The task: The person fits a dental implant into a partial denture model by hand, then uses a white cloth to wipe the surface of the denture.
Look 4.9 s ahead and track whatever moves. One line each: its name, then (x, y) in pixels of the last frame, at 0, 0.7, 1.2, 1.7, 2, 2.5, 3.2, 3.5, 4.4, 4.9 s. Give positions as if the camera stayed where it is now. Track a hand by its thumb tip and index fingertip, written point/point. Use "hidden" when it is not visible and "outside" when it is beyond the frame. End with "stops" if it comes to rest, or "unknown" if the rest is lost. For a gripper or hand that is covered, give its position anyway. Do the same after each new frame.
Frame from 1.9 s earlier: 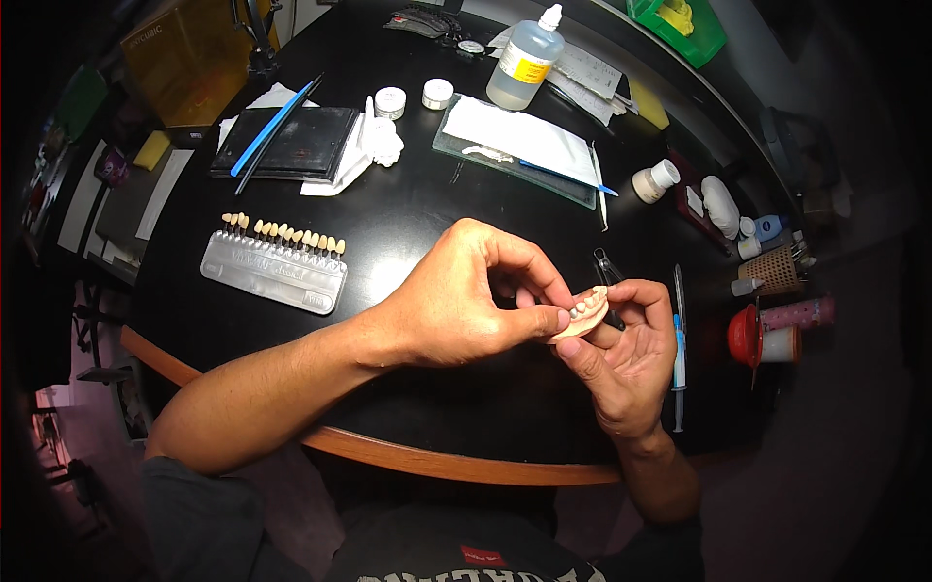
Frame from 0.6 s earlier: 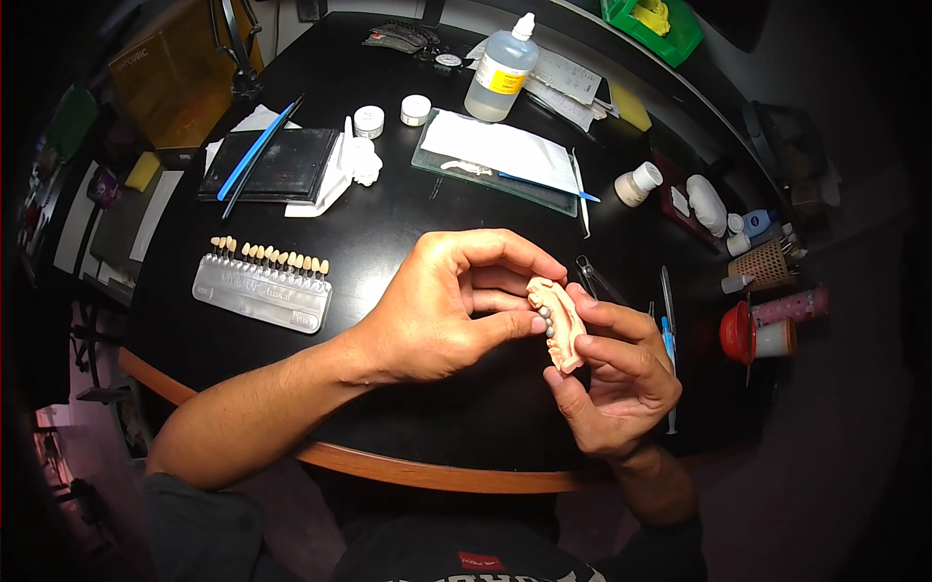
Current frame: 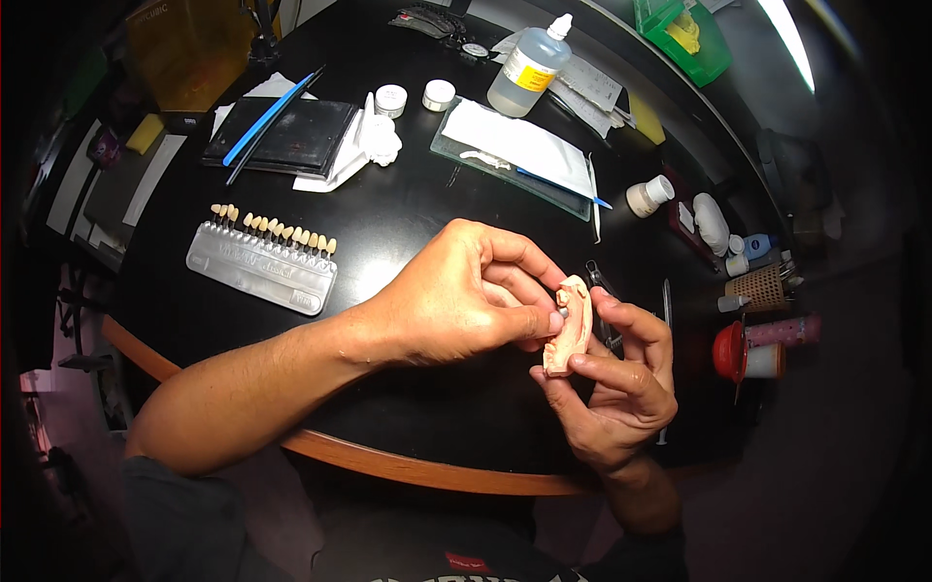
peach partial denture model: (572, 326) (560, 338) (557, 339) (560, 338) (564, 343) (585, 328) (585, 335) (577, 317) (576, 325) (578, 332)
small gray metal dental implant bridge: (561, 316) (552, 328) (552, 326) (555, 323) (560, 326) (592, 317) (593, 327) (586, 313) (587, 323) (592, 328)
left hand: (563, 324)/(566, 289) (549, 328)/(551, 302) (546, 332)/(548, 304) (553, 328)/(555, 303) (551, 331)/(553, 305) (560, 334)/(570, 292) (564, 333)/(575, 288) (559, 292)/(565, 263) (565, 305)/(577, 272) (554, 343)/(570, 281)
right hand: (539, 372)/(567, 359) (561, 369)/(583, 292) (552, 372)/(580, 295) unknown

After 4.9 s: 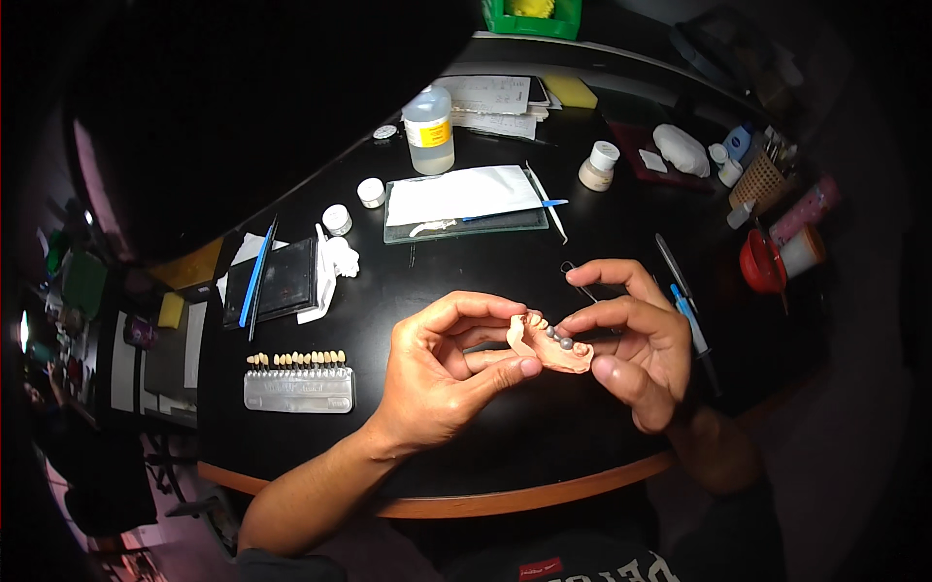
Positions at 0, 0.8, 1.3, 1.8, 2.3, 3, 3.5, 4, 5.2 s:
left hand: (530, 366)/(521, 307) (537, 379)/(515, 334) stops
right hand: (590, 366)/(570, 326) (572, 347)/(578, 344) (591, 352)/(572, 342) (591, 355)/(570, 345) (576, 350)/(569, 347) (571, 346)/(571, 344) (568, 349)/(572, 348) (581, 345)/(571, 345) (571, 346)/(574, 349)

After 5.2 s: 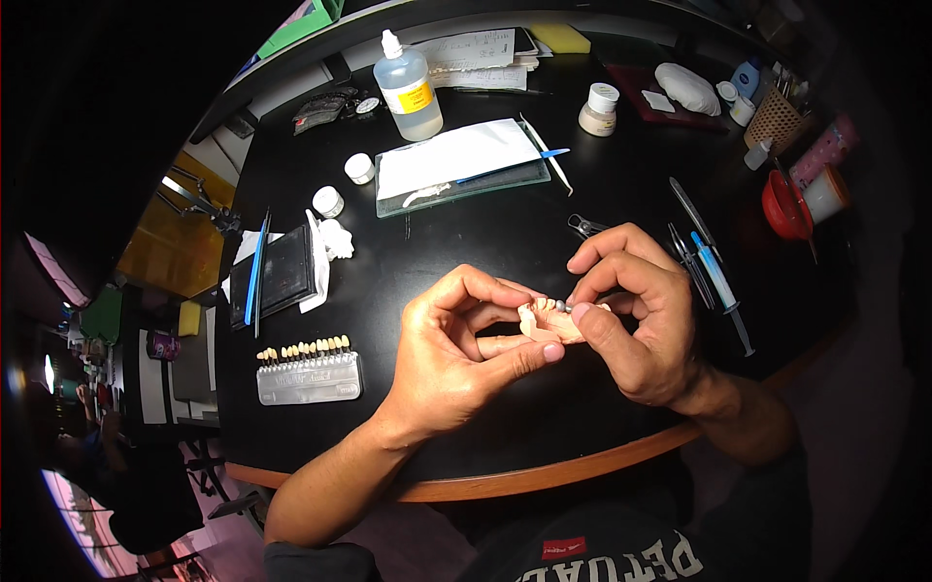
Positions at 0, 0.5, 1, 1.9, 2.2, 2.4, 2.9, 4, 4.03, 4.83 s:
peach partial denture model: (556, 323) (557, 322) (557, 324) (539, 307) (543, 307) (544, 309) (545, 304) (551, 314) stops
small gray metal dental implant bridge: (565, 307) (564, 306) (564, 310) (553, 304) (558, 306) (557, 305) (551, 288) (556, 298) (556, 298) (561, 306)
left hand: (546, 347)/(521, 307) (544, 346)/(519, 306) (550, 357)/(522, 304) (521, 309)/(523, 258) (528, 313)/(528, 255) (529, 315)/(525, 256) (528, 325)/(509, 265) (540, 340)/(537, 279) (539, 339)/(536, 280) (535, 337)/(532, 272)
right hand: (583, 307)/(587, 310) (582, 307)/(585, 310) (584, 314)/(587, 314) (590, 301)/(576, 309) (582, 297)/(575, 302) (581, 299)/(573, 298) (564, 335)/(567, 283) (579, 337)/(570, 293) (579, 336)/(571, 293) (573, 345)/(571, 303)

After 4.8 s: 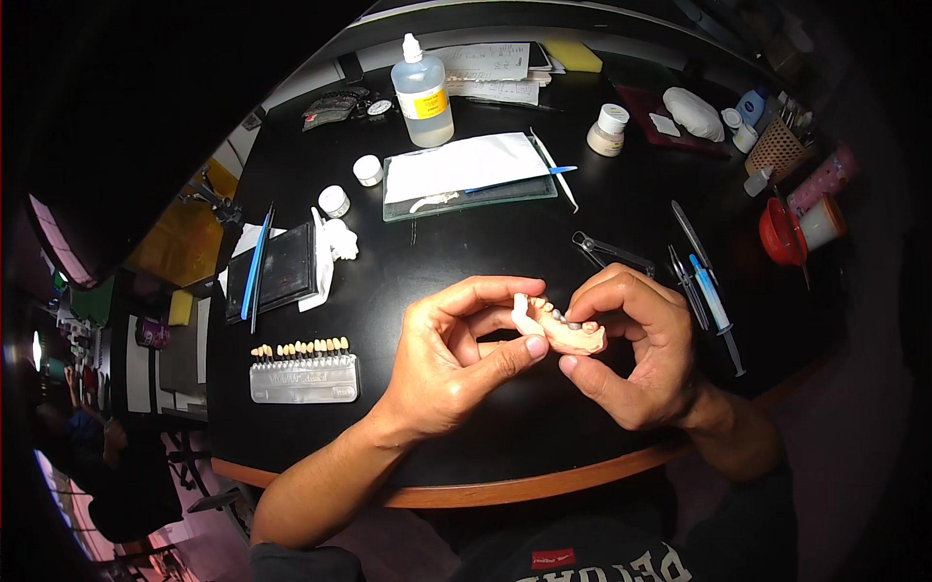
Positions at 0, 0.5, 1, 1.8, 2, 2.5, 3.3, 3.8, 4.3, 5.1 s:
peach partial denture model: (556, 330) (559, 335) (557, 332) (557, 331) (555, 327) (538, 320) (540, 332) (536, 322) stops
small gray metal dental implant bridge: (565, 320) (568, 321) (565, 317) (565, 319) (564, 316) (550, 323) (541, 345) (539, 335) stops
left hand: (538, 349)/(538, 285) (548, 361)/(550, 301) (547, 359)/(547, 303) (546, 355)/(542, 296) (542, 349)/(539, 289) (513, 304)/(518, 272) (527, 308)/(545, 295) (548, 348)/(550, 298) (546, 344)/(548, 302) (546, 345)/(542, 297)
right hand: (575, 359)/(575, 317) (582, 325)/(583, 319) (581, 322)/(583, 318) (583, 326)/(574, 318) (587, 328)/(573, 314) (583, 333)/(567, 322) (566, 339)/(560, 307) (570, 334)/(568, 315) unknown

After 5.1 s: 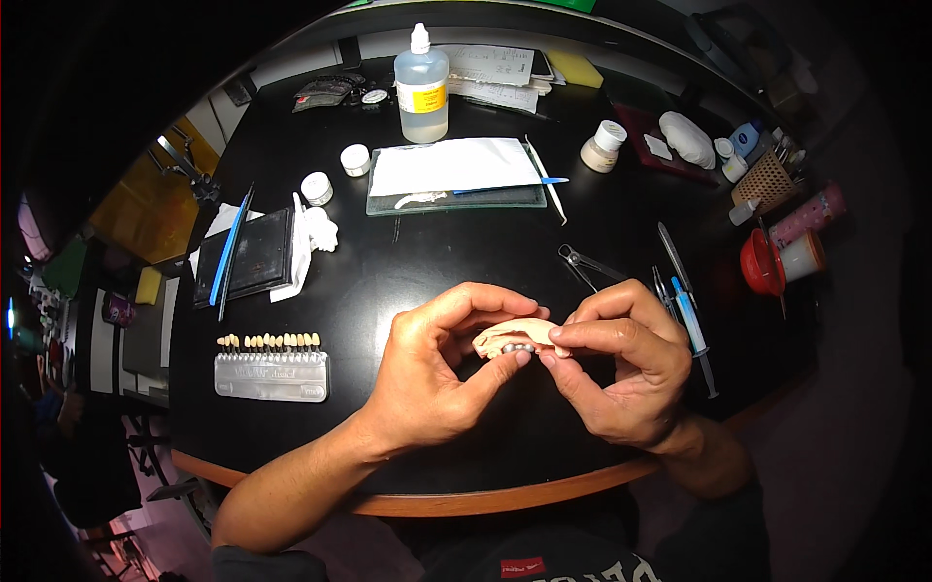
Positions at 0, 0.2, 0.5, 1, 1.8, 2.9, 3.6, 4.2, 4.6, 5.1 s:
peach partial denture model: (520, 335) (519, 335) (518, 335) (536, 335) (535, 347) (534, 345) (535, 358) (539, 354) stops
left hand: (529, 357)/(529, 309) (528, 358)/(529, 309) (526, 361)/(530, 309) (518, 346)/(514, 270) (517, 348)/(524, 307) (517, 342)/(517, 305) (518, 361)/(517, 317) (521, 361)/(518, 325) stops
right hand: (555, 352)/(556, 334) (555, 351)/(557, 335) (557, 354)/(561, 339) (553, 365)/(551, 307) (533, 388)/(527, 306) (537, 377)/(523, 301) (525, 406)/(526, 305) unknown

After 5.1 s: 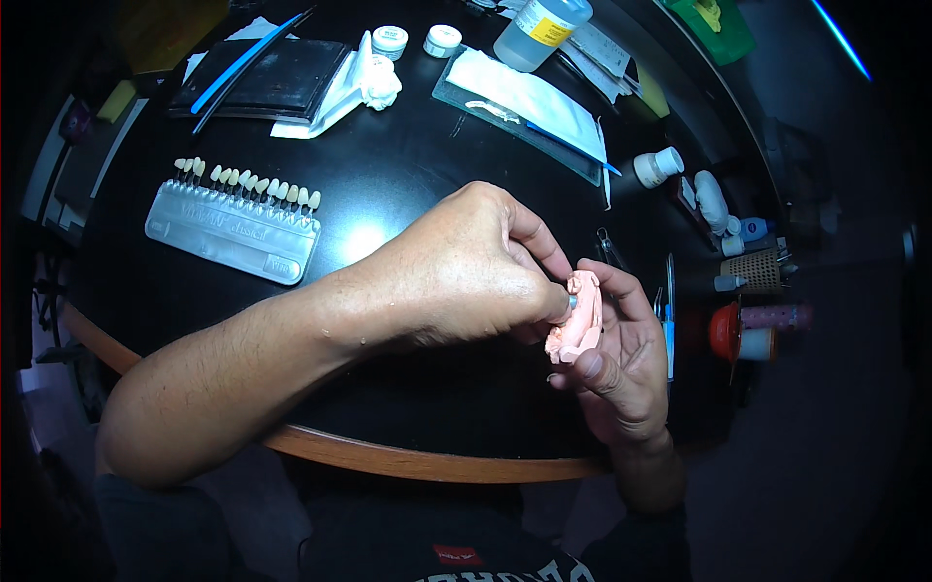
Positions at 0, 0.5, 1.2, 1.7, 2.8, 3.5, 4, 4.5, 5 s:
peach partial denture model: (581, 317) (580, 319) (582, 316) (581, 319) (583, 320) (581, 322) (590, 321) (583, 330) (576, 340)
small gray metal dental implant bridge: (571, 303) (570, 306) (575, 300) (573, 304) (575, 304) (575, 307) (586, 305) (580, 310) (579, 319)
left hand: (561, 312)/(552, 279) (558, 317)/(551, 284) (568, 309)/(561, 276) (563, 311)/(561, 282) (565, 313)/(567, 285) (560, 317)/(566, 281) (566, 311)/(567, 279) (568, 309)/(565, 292) (566, 323)/(554, 308)
right hand: (578, 360)/(585, 265) (565, 367)/(581, 267) (569, 365)/(592, 261) (562, 366)/(590, 262) (555, 362)/(601, 260) (554, 369)/(601, 262) (561, 365)/(608, 270) unknown

